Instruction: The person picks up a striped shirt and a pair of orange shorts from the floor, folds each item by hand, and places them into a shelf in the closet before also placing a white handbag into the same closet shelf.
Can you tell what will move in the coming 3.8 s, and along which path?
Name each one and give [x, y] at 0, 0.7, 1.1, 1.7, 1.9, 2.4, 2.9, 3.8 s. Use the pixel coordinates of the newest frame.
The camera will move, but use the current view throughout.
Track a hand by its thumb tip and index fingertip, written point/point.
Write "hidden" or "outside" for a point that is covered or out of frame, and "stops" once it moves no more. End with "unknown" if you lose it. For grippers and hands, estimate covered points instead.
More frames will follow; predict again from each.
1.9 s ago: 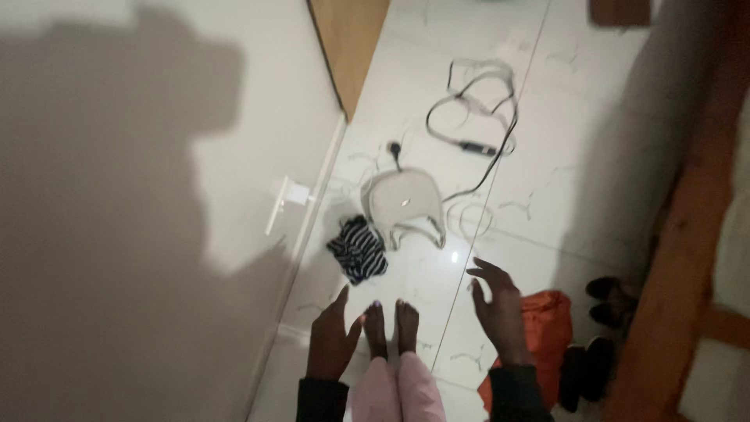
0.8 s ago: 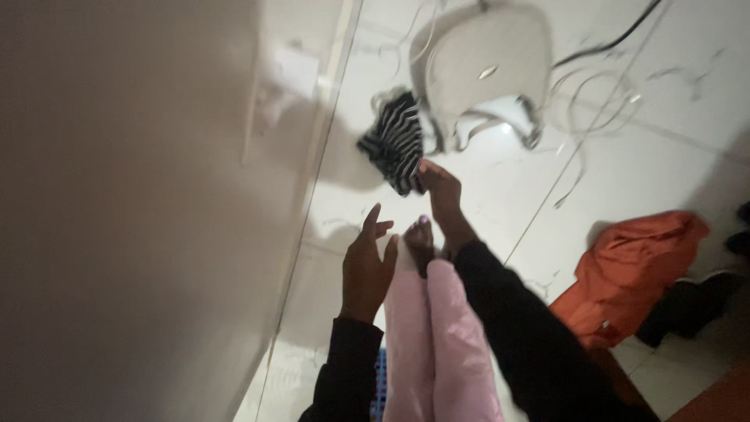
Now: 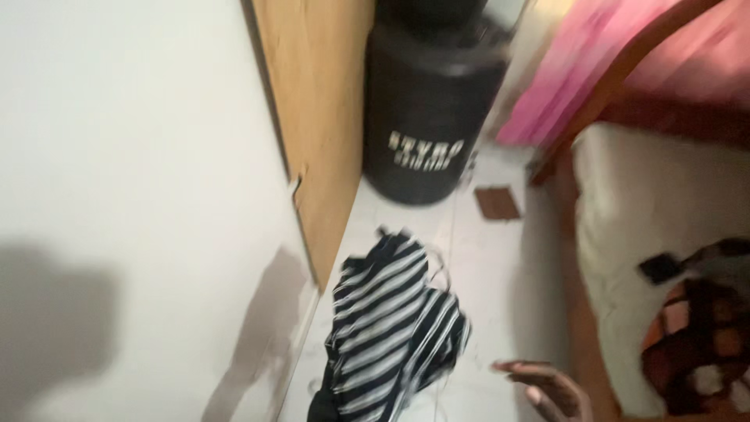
black and white striped shirt: [389, 328] [570, 408] [540, 313] [564, 382] [582, 400] [582, 384] [584, 399] [622, 384]
left hand: [386, 305]/[396, 296] [556, 373]/[533, 320] [500, 270]/[500, 255] [465, 289]/[452, 261] [482, 293]/[489, 283] [505, 282]/[507, 272] [562, 286]/[551, 298] [550, 285]/[551, 270]
right hand: [524, 379]/[512, 369] [582, 364]/[545, 343] [523, 343]/[528, 334] [630, 332]/[621, 310] [640, 324]/[630, 306] [626, 315]/[611, 313] [642, 315]/[618, 299] [679, 326]/[686, 315]

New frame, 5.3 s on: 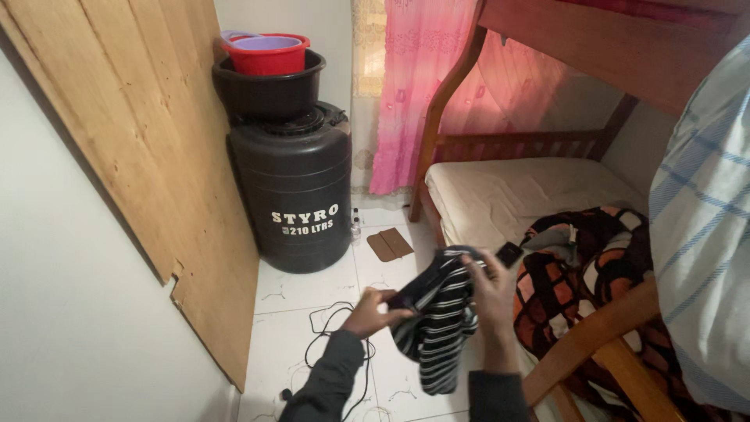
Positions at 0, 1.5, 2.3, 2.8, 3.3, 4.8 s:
black and white striped shirt: [441, 316] [419, 319] [420, 297] [402, 308] [427, 311] [426, 320]
left hand: [409, 314]/[400, 296] [363, 279]/[366, 272] [349, 241]/[354, 248] [419, 258]/[413, 247] [409, 276]/[407, 251] [417, 267]/[430, 258]
right hand: [462, 259]/[455, 257] [505, 273]/[503, 279] [509, 256]/[502, 260] [431, 249]/[418, 242] [433, 265]/[438, 263] [487, 257]/[461, 260]

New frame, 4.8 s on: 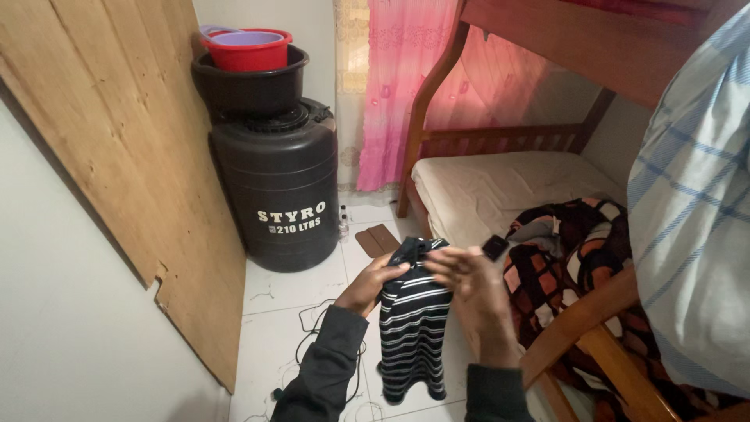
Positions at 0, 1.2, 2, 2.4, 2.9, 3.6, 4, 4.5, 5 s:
black and white striped shirt: [415, 319] [417, 335] [457, 346] outside outside outside outside outside hidden
left hand: [405, 267]/[417, 257] [399, 313]/[409, 313] [442, 317]/[455, 314] outside outside outside outside outside outside
right hand: [474, 254]/[449, 258] [430, 299]/[425, 301] [485, 344]/[471, 339] outside outside outside outside outside outside

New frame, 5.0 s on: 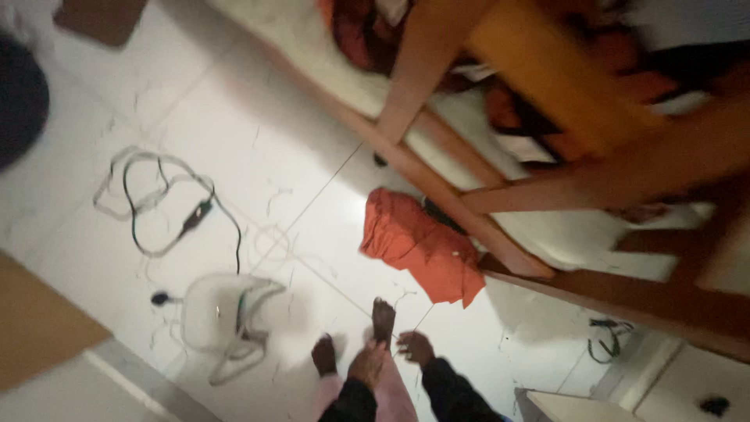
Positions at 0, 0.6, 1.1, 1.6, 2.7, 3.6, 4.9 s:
orange garment: [422, 246] [381, 232] [381, 244] [332, 334] outside outside outside
left hand: [368, 335]/[377, 333] [323, 283]/[330, 276] [306, 290]/[314, 283] [259, 319]/[266, 300] [230, 391]/[240, 360] outside outside
right hand: [397, 317]/[384, 321] [375, 232]/[377, 232] [373, 219]/[377, 213] [413, 251]/[378, 244] unknown

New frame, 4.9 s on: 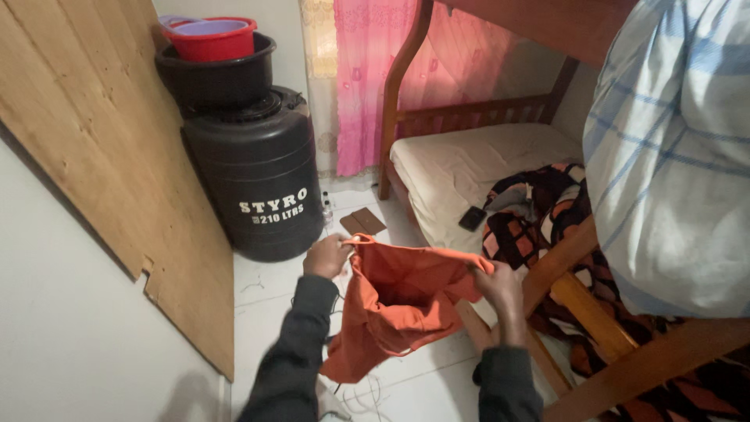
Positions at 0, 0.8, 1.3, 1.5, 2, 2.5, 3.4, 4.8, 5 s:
orange garment: [398, 302] [439, 301] [400, 295] [381, 297] [386, 296] [391, 288] [376, 241] [379, 254] [388, 256]
left hand: [345, 248]/[348, 249] [399, 305]/[416, 308] [354, 223]/[357, 226] [334, 203]/[333, 198] [259, 162]/[270, 165] [220, 102]/[220, 100] [315, 157]/[329, 160] [323, 188]/[328, 183] [307, 162]/[318, 173]
right hand: [471, 262]/[477, 268] [445, 203]/[446, 220] [522, 219]/[525, 235] [505, 222]/[505, 235] [477, 217]/[483, 214] [543, 143]/[532, 138] [454, 133]/[445, 132] [457, 161]/[440, 173] [487, 155]/[468, 158]

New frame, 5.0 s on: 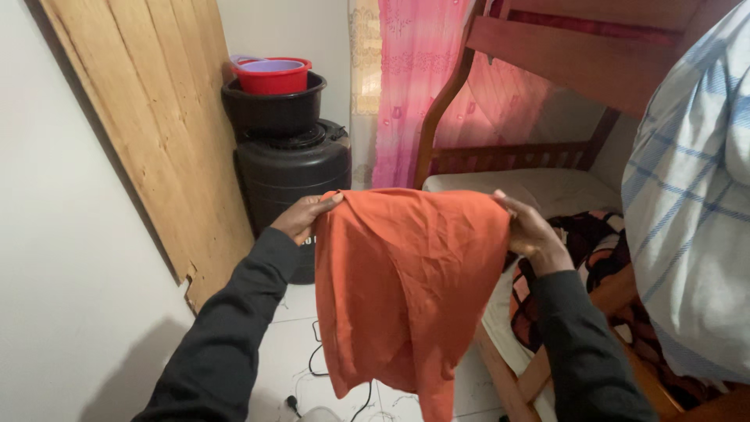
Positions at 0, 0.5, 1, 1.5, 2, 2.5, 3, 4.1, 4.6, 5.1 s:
orange garment: [408, 287] [410, 291] [412, 278] [412, 294] [409, 298] [412, 272] [410, 280] [433, 270] [412, 238] [411, 313]
left hand: [337, 195]/[346, 206] [333, 194]/[338, 205] [332, 206]/[343, 212] [331, 226]/[339, 224] [334, 234]/[339, 233] [323, 205]/[329, 195] [312, 187]/[318, 187] [341, 201]/[337, 184] [304, 158]/[337, 156] [346, 282]/[351, 275]
right hand: [503, 196]/[485, 199] [511, 203]/[499, 204] [502, 214]/[494, 226] [495, 234]/[495, 243] [494, 238]/[490, 246] [519, 217]/[511, 205] [539, 203]/[526, 212] [553, 201]/[553, 180] [557, 174]/[526, 161] [475, 276]/[471, 269]

